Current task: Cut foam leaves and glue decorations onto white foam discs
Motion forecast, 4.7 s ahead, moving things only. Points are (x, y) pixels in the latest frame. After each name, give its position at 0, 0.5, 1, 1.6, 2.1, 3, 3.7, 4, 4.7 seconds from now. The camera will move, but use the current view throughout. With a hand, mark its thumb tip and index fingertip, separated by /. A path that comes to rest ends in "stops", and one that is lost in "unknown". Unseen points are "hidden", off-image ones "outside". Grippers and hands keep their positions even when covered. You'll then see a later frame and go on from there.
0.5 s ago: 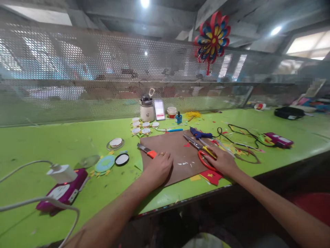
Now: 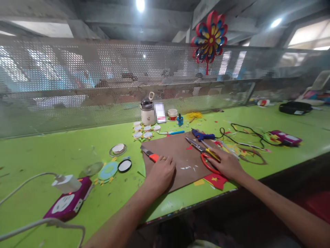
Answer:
large brown sheet: (176, 158) (176, 158) (176, 158) (176, 158) (176, 158) (176, 158) (176, 149) (178, 146) (182, 151)
orange utility knife: (153, 157) (156, 152) (155, 153) (156, 150) stops
red-handled scissors: (203, 155) (202, 157) (201, 153) (202, 152) (202, 149) (202, 149) (204, 148) (204, 148) (201, 150)
left hand: (172, 167)/(173, 169) (172, 165)/(173, 168) (171, 165)/(169, 168) (177, 162)/(174, 166) (182, 162)/(179, 166) (186, 177)/(185, 162) (181, 163)/(181, 169) (180, 160)/(179, 167) (180, 170)/(180, 175)
right hand: (209, 157)/(208, 150) (208, 158)/(207, 151) (208, 154)/(208, 149) (210, 142)/(207, 142) (231, 104)/(227, 107) (222, 135)/(220, 137) (227, 169)/(209, 159) (220, 164)/(209, 156) (215, 158)/(207, 146)

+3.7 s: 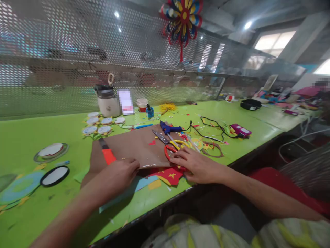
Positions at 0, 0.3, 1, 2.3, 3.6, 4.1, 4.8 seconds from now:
light green sheet with round cutout: (80, 176) (80, 176) (80, 176) (80, 176) (144, 158) stops
large brown sheet: (131, 152) (132, 149) (132, 157) (127, 139) stops
left hand: (136, 169)/(137, 175) (134, 165)/(134, 173) (133, 179)/(133, 184) (52, 181)/(56, 172) (132, 134)/(135, 132) (134, 147)/(139, 142) (123, 146)/(136, 140)
right hand: (186, 170)/(169, 161) (180, 165)/(171, 157) (178, 157)/(171, 144) (177, 154)/(172, 148) (145, 138)/(144, 132) (143, 143)/(145, 141) (151, 147)/(146, 148)

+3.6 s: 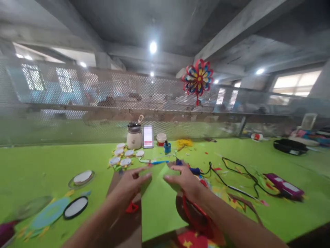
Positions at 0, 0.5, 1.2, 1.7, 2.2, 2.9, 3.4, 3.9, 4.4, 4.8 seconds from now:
light green sheet with round cutout: (161, 201) (163, 199) (162, 202) (167, 202) (168, 206) (168, 230) (169, 220) (176, 225) (173, 224) (173, 229)
left hand: (154, 173)/(156, 169) (154, 187)/(159, 181) (145, 184)/(156, 178) unknown
right hand: (165, 178)/(164, 170) (162, 185)/(164, 181) (170, 189)/(164, 190) (170, 192)/(161, 192) (169, 193)/(161, 191) (167, 188)/(164, 186) (168, 185)/(169, 185) (170, 187)/(170, 185) (169, 185)/(169, 185) (170, 188)/(170, 187)

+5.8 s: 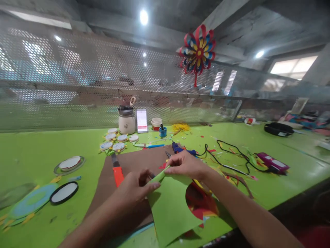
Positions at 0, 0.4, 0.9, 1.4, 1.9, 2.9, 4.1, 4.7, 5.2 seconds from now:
light green sheet with round cutout: (171, 207) (163, 191) (167, 194) (166, 194) (164, 215) (164, 214) (172, 214) (171, 215) (169, 207)
left hand: (161, 182)/(156, 186) (155, 172)/(154, 181) unknown
right hand: (165, 172)/(166, 172) (164, 167)/(164, 167) (163, 182)/(160, 178) (164, 180)/(160, 177) (165, 174)/(162, 175) (164, 178)/(163, 180) (163, 181)/(166, 180) (162, 181)/(165, 181) (169, 155)/(169, 165)

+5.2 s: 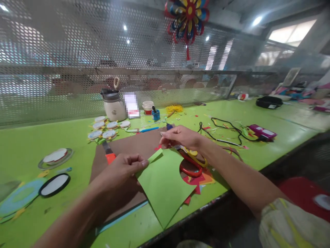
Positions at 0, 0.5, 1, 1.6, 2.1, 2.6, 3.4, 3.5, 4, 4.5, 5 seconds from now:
light green sheet with round cutout: (164, 185) (168, 188) (172, 190) (172, 189) (168, 193) (169, 195) (169, 194) (169, 193) (170, 199) (172, 192) (171, 193)
left hand: (153, 162)/(147, 169) (158, 166)/(152, 171) (157, 169)/(153, 177) (157, 167)/(155, 174) (157, 166)/(153, 172) (157, 166)/(155, 175) (154, 167)/(150, 175) (154, 167)/(150, 176) (156, 168)/(151, 179) (155, 168)/(149, 177) (156, 168)/(152, 172)
right hand: (160, 136)/(161, 146) (155, 163)/(157, 161) (159, 161)/(161, 161) (160, 160)/(163, 160) (155, 165)/(158, 163) (157, 165)/(160, 163) (157, 164)/(161, 162) (157, 163)/(161, 162) (157, 170)/(160, 166) (159, 163)/(163, 161) (158, 164)/(162, 161)

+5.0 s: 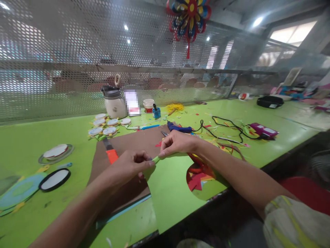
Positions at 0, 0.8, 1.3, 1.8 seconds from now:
right hand: (159, 159)/(163, 157) (160, 162)/(162, 161) (159, 163)/(160, 162) (164, 149)/(166, 149)

